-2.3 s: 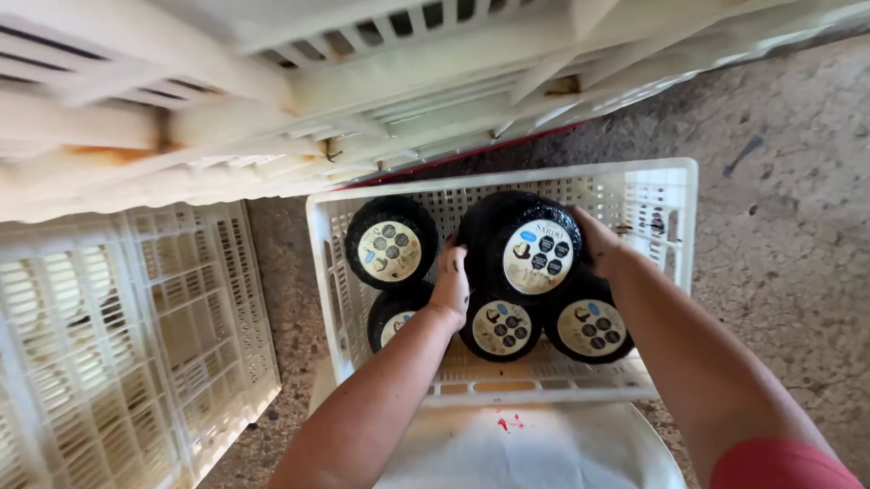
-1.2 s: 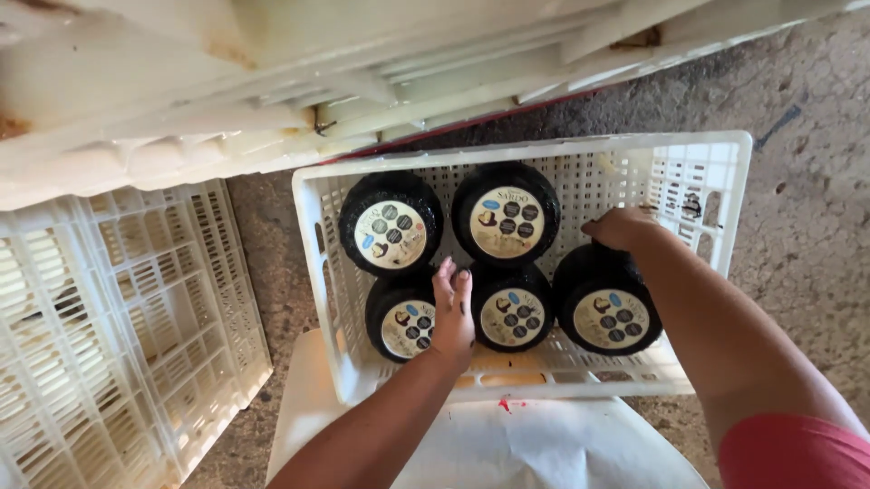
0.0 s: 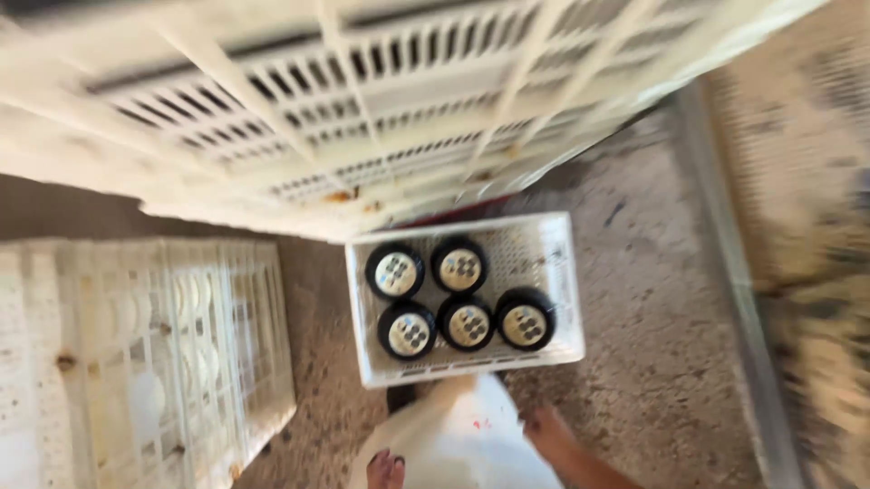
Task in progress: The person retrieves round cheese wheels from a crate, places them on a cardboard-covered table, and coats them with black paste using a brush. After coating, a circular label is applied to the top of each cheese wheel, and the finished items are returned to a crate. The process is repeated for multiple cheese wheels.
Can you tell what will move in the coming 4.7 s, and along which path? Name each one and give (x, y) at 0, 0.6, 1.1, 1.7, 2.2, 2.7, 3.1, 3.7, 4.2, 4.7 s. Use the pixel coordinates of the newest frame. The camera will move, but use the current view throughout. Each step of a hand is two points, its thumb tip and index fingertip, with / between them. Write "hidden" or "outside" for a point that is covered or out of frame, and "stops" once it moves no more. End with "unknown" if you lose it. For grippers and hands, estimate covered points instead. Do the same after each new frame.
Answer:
left hand: (403, 451)/(400, 456) (531, 440)/(524, 421) outside outside outside outside outside outside outside outside

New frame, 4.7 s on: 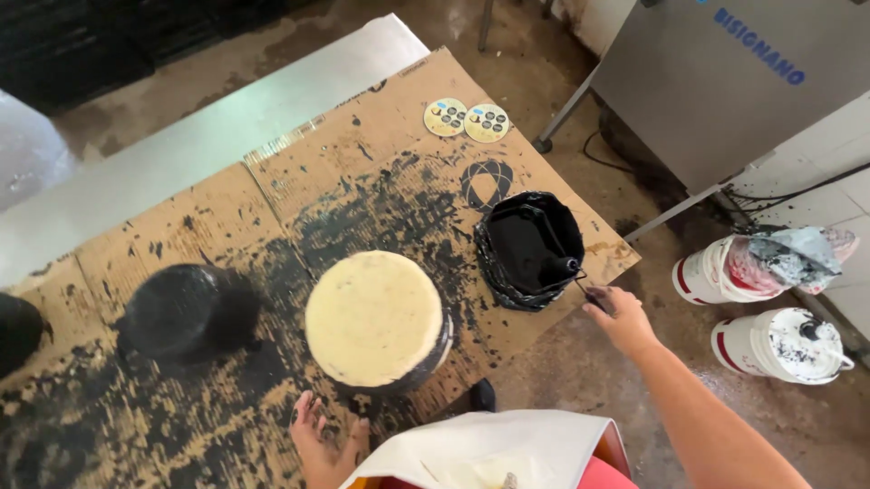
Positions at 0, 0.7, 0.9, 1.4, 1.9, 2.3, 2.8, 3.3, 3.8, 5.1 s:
small black paint roller: (571, 269) (561, 268) (549, 256) (549, 257) (542, 249) (544, 250) (540, 252) (509, 226) (366, 285) (442, 306)
left hand: (359, 410)/(306, 391) (415, 439)/(364, 437) (413, 446)/(361, 444) (417, 443)/(365, 437) (421, 442)/(369, 436) (426, 449)/(372, 446) (435, 447)/(378, 441) (404, 466)/(350, 458) outside outside/(308, 474)
right hand: (585, 306)/(589, 291) (582, 282)/(575, 282) (567, 271)/(561, 272) (567, 271)/(561, 271) (559, 261)/(553, 262) (560, 260)/(554, 261) (557, 260)/(551, 261) (571, 244)/(553, 233) (449, 277)/(426, 266) (504, 331)/(486, 302)

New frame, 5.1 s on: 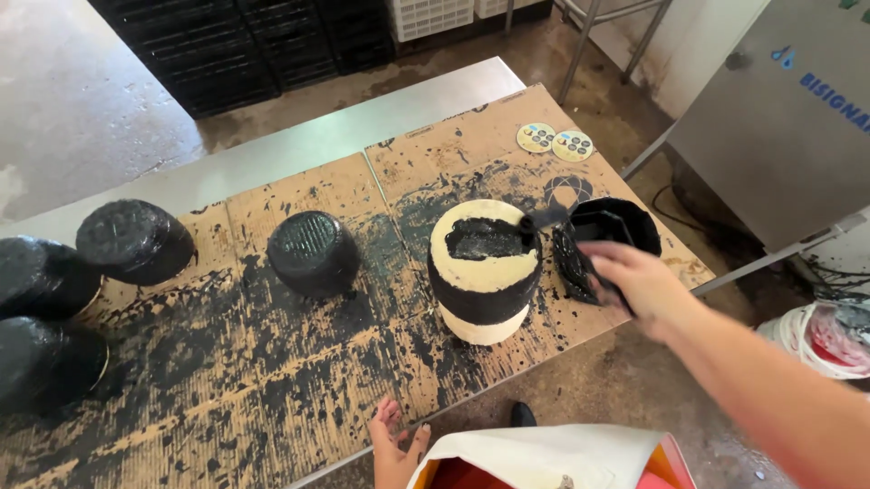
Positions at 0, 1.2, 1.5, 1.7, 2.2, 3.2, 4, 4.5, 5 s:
small black paint roller: (555, 224) (468, 192) (480, 193) (422, 245) (470, 186) (529, 196) (436, 220) (428, 220) (462, 223)
left hand: (422, 417)/(387, 398) (443, 383)/(405, 379) (437, 375)/(400, 368) (441, 371)/(404, 359) (427, 401)/(394, 393) (426, 419)/(393, 403) (414, 429)/(382, 407) (409, 438)/(378, 416) (411, 439)/(381, 414)
right hand: (597, 265)/(580, 247) (499, 162)/(491, 180) (516, 157)/(502, 173) (455, 197)/(450, 210) (516, 161)/(504, 166) (577, 180)/(568, 184) (488, 216)/(479, 212) (467, 199)/(465, 204) (519, 239)/(533, 235)

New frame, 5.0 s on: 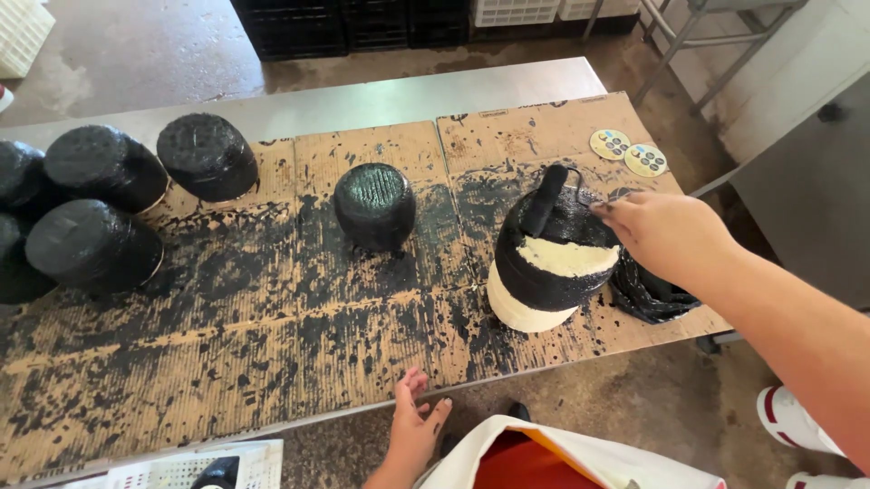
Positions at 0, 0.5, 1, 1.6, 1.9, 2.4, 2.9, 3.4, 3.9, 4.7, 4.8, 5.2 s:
small black paint roller: (553, 197) (552, 209) (560, 222) (541, 223) (620, 231) (559, 238) (557, 227) (571, 235) (584, 216) (567, 184) (556, 176) (557, 201)
left hand: (446, 397)/(418, 368) (452, 398)/(427, 370) (444, 400)/(417, 374) (444, 413)/(417, 383) (435, 415)/(408, 386) (450, 413)/(423, 381) (473, 405)/(444, 373) (494, 390)/(458, 370) (520, 391)/(479, 370) (527, 390)/(485, 371) (530, 390)/(488, 370) (514, 394)/(471, 378)
right hand: (611, 224)/(624, 223) (620, 236)/(596, 217) (634, 274)/(630, 263) (613, 269)/(586, 238) (687, 275)/(673, 254) (618, 286)/(607, 270) (619, 258)/(606, 245) (650, 256)/(636, 252) (655, 228)/(635, 228) (630, 197)/(609, 197) (618, 189)/(597, 192) (623, 208)/(600, 207)

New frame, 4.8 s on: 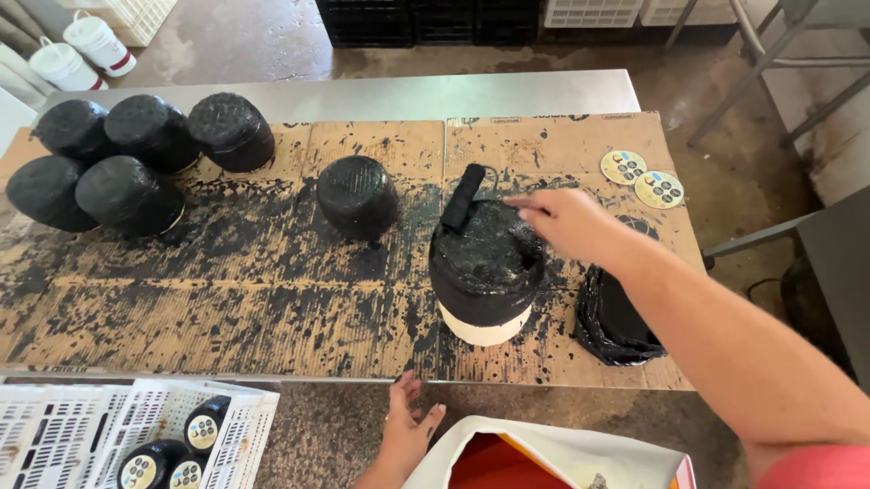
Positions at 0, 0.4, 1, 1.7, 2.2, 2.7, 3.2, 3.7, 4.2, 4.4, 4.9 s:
small black paint roller: (470, 196) (464, 220) (500, 245) (549, 254) (536, 244) (486, 276) (489, 263) (496, 257) (525, 295) (557, 271) (557, 262)
left hand: (438, 401)/(411, 373) (423, 402)/(395, 377) (425, 397)/(400, 367) (421, 402)/(395, 373) (425, 403)/(399, 375) (433, 405)/(406, 376) (434, 404)/(408, 375) (433, 406)/(405, 376) (432, 407)/(402, 376) (432, 408)/(404, 376) (432, 376)/(397, 339)
right hand: (527, 218)/(515, 218) (523, 238)/(512, 233) (566, 270)/(553, 264) (617, 279)/(600, 262) (602, 276)/(583, 257) (563, 298)/(561, 296) (563, 289)/(568, 293) (571, 283)/(566, 281) (588, 317)/(579, 309) (613, 303)/(607, 296) (591, 310)/(580, 288)

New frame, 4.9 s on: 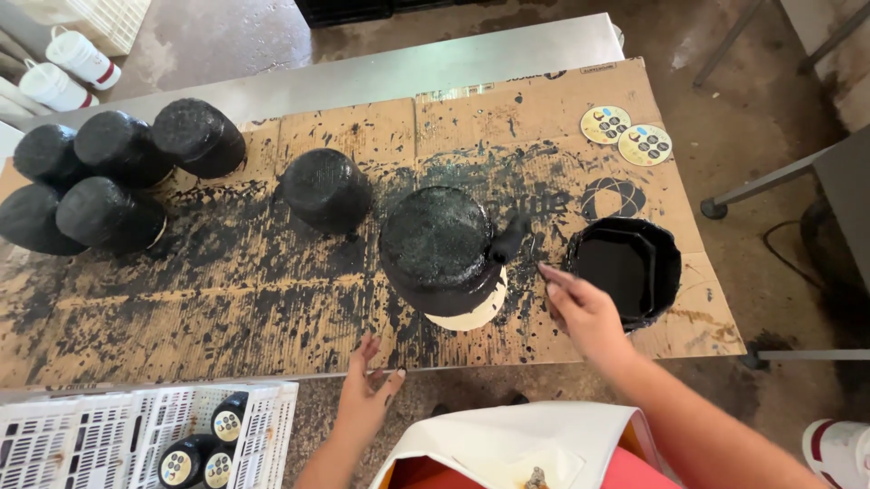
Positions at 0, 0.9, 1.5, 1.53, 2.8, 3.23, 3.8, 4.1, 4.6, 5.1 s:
small black paint roller: (517, 242) (453, 184) (474, 178) (462, 175) (501, 266) (553, 193) (506, 162) (540, 244) (574, 239) (469, 223)
left hand: (401, 370)/(367, 334) (440, 338)/(390, 293) (437, 337)/(395, 292) (437, 338)/(395, 292) (437, 342)/(400, 293) (432, 343)/(388, 289) (385, 304)/(394, 279) (352, 237)/(400, 233) (385, 165)/(439, 194) (335, 237)/(384, 229)
right hand: (554, 289)/(544, 266) (514, 209)/(511, 212) (531, 209)/(519, 192) (519, 209)/(507, 192) (561, 288)/(579, 300) (592, 240)/(589, 216) (514, 225)/(511, 208) (529, 308)/(526, 289) (588, 297)/(578, 282) (529, 264)/(524, 257)

